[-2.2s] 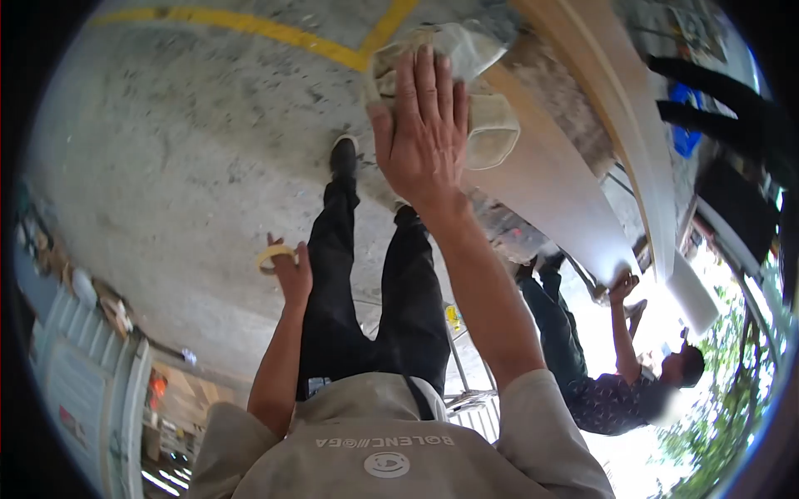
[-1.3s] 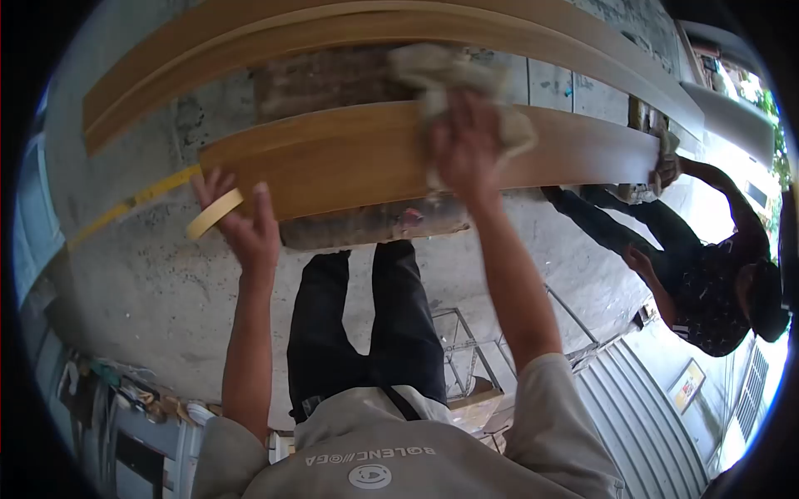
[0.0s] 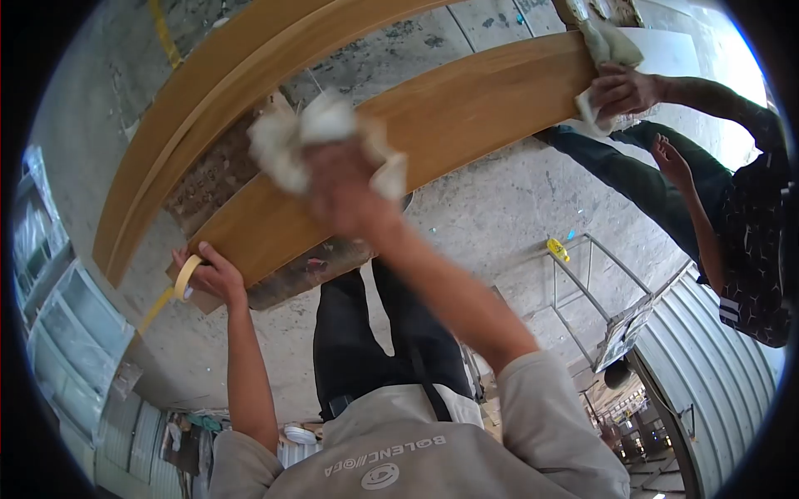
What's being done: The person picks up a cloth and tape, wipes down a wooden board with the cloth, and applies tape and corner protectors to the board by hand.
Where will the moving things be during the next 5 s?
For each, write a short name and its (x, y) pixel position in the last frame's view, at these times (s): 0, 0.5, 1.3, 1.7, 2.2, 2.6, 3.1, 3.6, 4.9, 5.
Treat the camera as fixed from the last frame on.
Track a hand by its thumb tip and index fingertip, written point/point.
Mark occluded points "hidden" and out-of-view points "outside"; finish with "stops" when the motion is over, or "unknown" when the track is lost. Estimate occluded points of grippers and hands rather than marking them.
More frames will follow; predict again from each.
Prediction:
off-white wiping cloth: (318, 147) (408, 91) (382, 134) (582, 59) (360, 318) (397, 381) (296, 400) (233, 428) hidden hidden
roll of yellowish masking tape: (187, 277) (186, 276) (186, 275) (186, 275) (187, 268) (169, 293) (205, 378) (212, 409) hidden hidden
left hand: (204, 241)/(175, 248) (199, 243)/(176, 246) (203, 242)/(177, 247) (203, 242)/(181, 246) (203, 237)/(181, 242) (191, 278)/(156, 268) (215, 404)/(197, 348) (204, 408)/(218, 402) outside outside
right hand: (323, 186)/(317, 152) (395, 137)/(404, 91) (368, 177)/(362, 127) (552, 79)/(569, 60) (392, 325)/(388, 318) (416, 384)/(409, 374) (312, 448)/(311, 424) (235, 450)/(239, 439) (410, 410)/(414, 403) (405, 411)/(409, 404)

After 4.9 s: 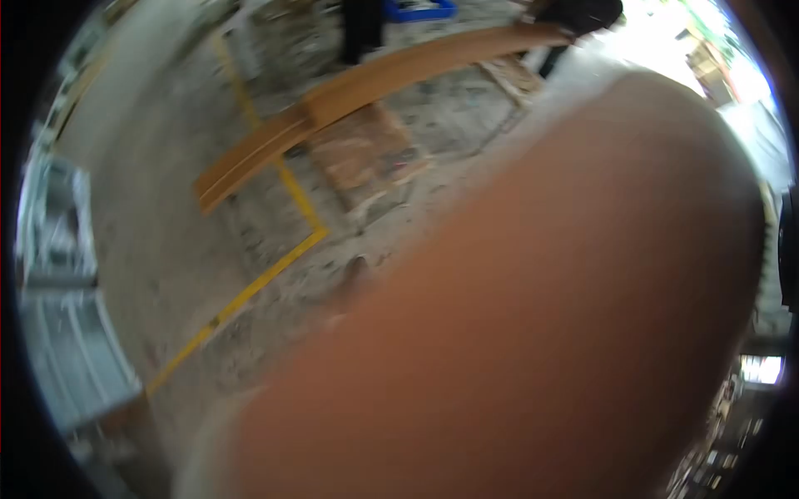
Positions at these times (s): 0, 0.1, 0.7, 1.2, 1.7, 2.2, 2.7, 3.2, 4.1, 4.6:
off-white wiping cloth: hidden hidden (468, 226) (423, 96) (470, 168) outside outside outside outside hidden
roll of yellowish masking tape: hidden hidden (229, 330) (369, 111) (366, 149) (392, 174) (423, 203) (381, 261) (367, 189) hidden
left hand: (631, 322)/(651, 295) (615, 314)/(635, 293) (249, 316)/(239, 320) (386, 108)/(380, 109) (385, 151)/(377, 158) (406, 183)/(398, 196) (434, 197)/(434, 208) (395, 252)/(374, 260) (393, 186)/(370, 186) (387, 184)/(377, 189)
right hand: (485, 352)/(487, 349) (480, 363)/(483, 360) (490, 212)/(478, 209) (443, 72)/(431, 69) (479, 148)/(470, 152) outside (486, 66)/(483, 69) (504, 164)/(503, 165) (460, 181)/(456, 180) (513, 184)/(514, 187)

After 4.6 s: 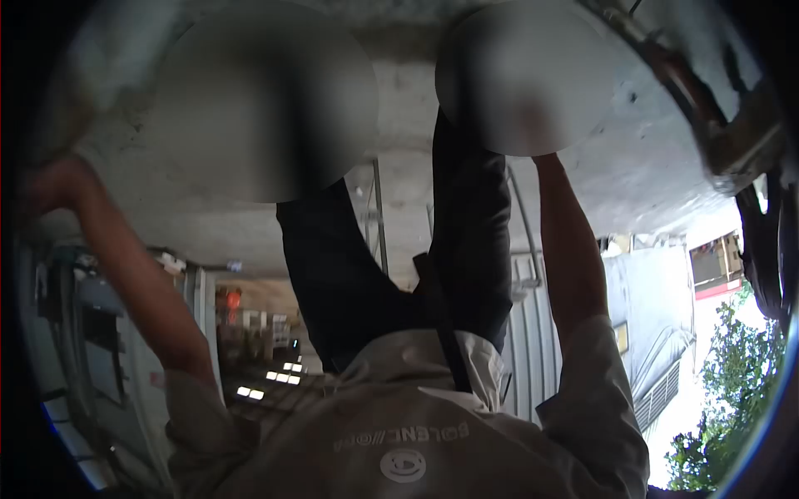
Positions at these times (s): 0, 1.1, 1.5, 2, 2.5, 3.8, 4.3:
black L-shaped corner protector: hidden hidden hidden hidden (504, 306) (485, 307) (482, 302)
right hand: (512, 101)/(510, 101) (378, 257)/(371, 240) (370, 272)/(371, 253) (346, 298)/(343, 283) (459, 309)/(459, 306) (478, 281)/(478, 278) (473, 275)/(478, 273)

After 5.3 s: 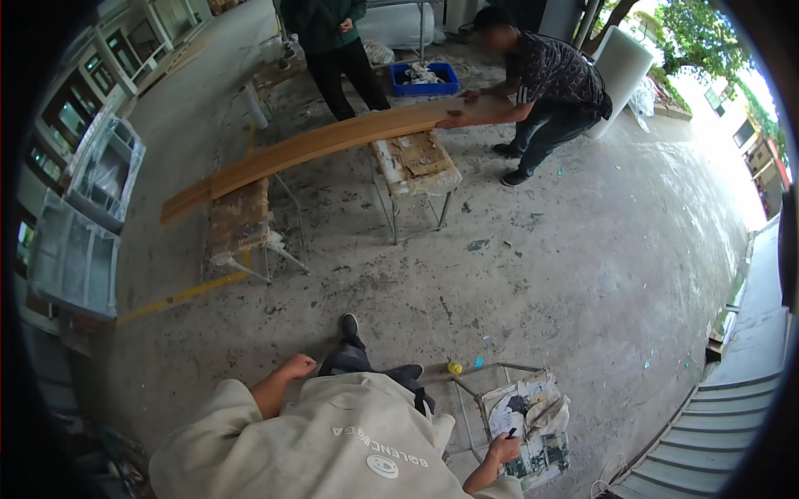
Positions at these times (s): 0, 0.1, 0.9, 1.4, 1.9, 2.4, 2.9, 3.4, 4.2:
roll of yellowish masking tape: hidden hidden hidden (174, 187) (215, 163) (218, 168) stops
long flat wooden board: (331, 138) (331, 138) (331, 138) (331, 138) (309, 172) (288, 183) (280, 174) (275, 165) (263, 157)
black L-shaped corner protector: (511, 434) (505, 430) (321, 293) (225, 215) (212, 185) (203, 162) (204, 168) (204, 176) (201, 179)
left hand: (315, 366)/(316, 365) (315, 364)/(315, 366) (205, 279)/(204, 280) (183, 188)/(183, 183) (219, 165)/(223, 168) stops
right hand: (508, 434)/(513, 437) (498, 428)/(503, 432) (318, 293)/(329, 294) (233, 214)/(243, 212) (220, 185)/(232, 192) stops

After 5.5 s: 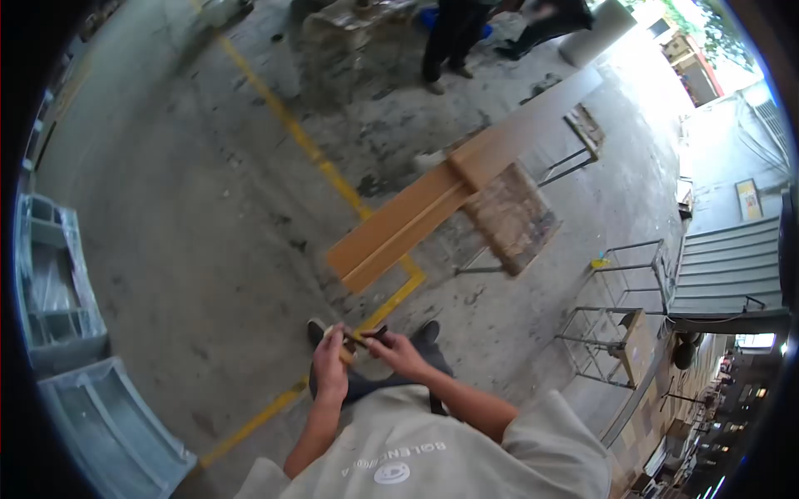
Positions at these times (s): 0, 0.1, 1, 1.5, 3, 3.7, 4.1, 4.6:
roll of yellowish masking tape: (342, 346) (298, 326) (313, 246) (314, 265) (260, 219) (272, 151) (347, 99) (421, 61)
black L-shaped corner protector: (371, 334) (345, 343) (328, 255) (334, 269) (278, 229) (358, 210) (389, 153) (448, 108)
left hand: (335, 333)/(342, 327) (306, 325)/(316, 323) (322, 258)/(325, 254) (324, 270)/(327, 266) (270, 230)/(272, 233) (275, 159)/(286, 156) (364, 118)/(368, 125) (426, 64)/(430, 70)
right hand: (369, 341)/(363, 335) (337, 345)/(334, 341) (327, 267)/(324, 266) (333, 278)/(328, 278) (280, 234)/(281, 234) (360, 205)/(358, 204) (399, 150)/(391, 153) (453, 99)/(460, 107)

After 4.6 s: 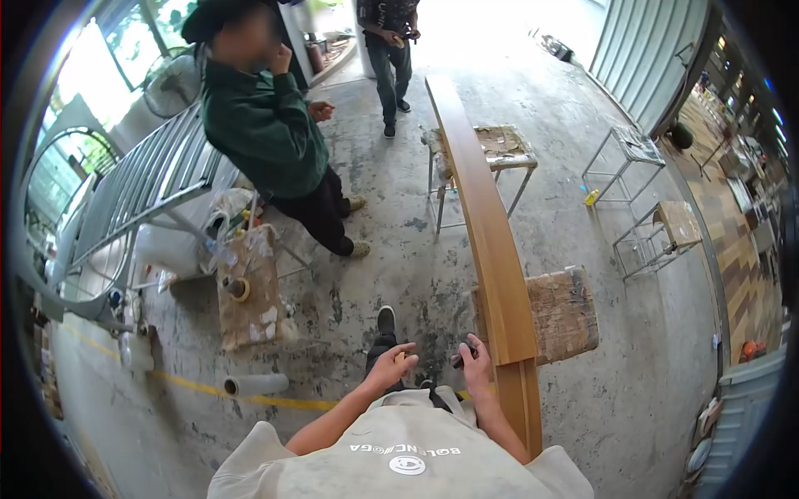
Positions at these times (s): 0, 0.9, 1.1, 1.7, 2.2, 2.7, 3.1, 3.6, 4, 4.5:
roll of yellowish masking tape: (403, 354) (414, 178) (414, 159) (386, 200) (404, 195) (389, 206) (411, 200) (427, 325) (449, 427) outside
black L-shaped corner protector: (467, 354) (445, 194) (453, 168) (516, 150) (516, 139) (505, 142) (503, 171) (425, 345) (417, 479) outside
black corner protector pieces: hidden hidden (499, 129) (499, 129) (499, 125) (496, 128) (493, 152) (429, 343) (415, 492) outside
left hand: (416, 359)/(415, 347) (423, 176)/(426, 183) (425, 157)/(426, 165) (401, 207)/(394, 213) (415, 198)/(411, 205) (403, 210)/(398, 216) (419, 207)/(417, 212) (426, 329)/(427, 339) (427, 473)/(422, 479) outside
right hand: (461, 345)/(467, 335) (445, 195)/(448, 194) (453, 166)/(457, 164) (506, 152)/(515, 147) (491, 139)/(513, 140) (494, 143)/(501, 144) (496, 171)/(496, 170) (419, 338)/(422, 339) (415, 480)/(416, 475) outside

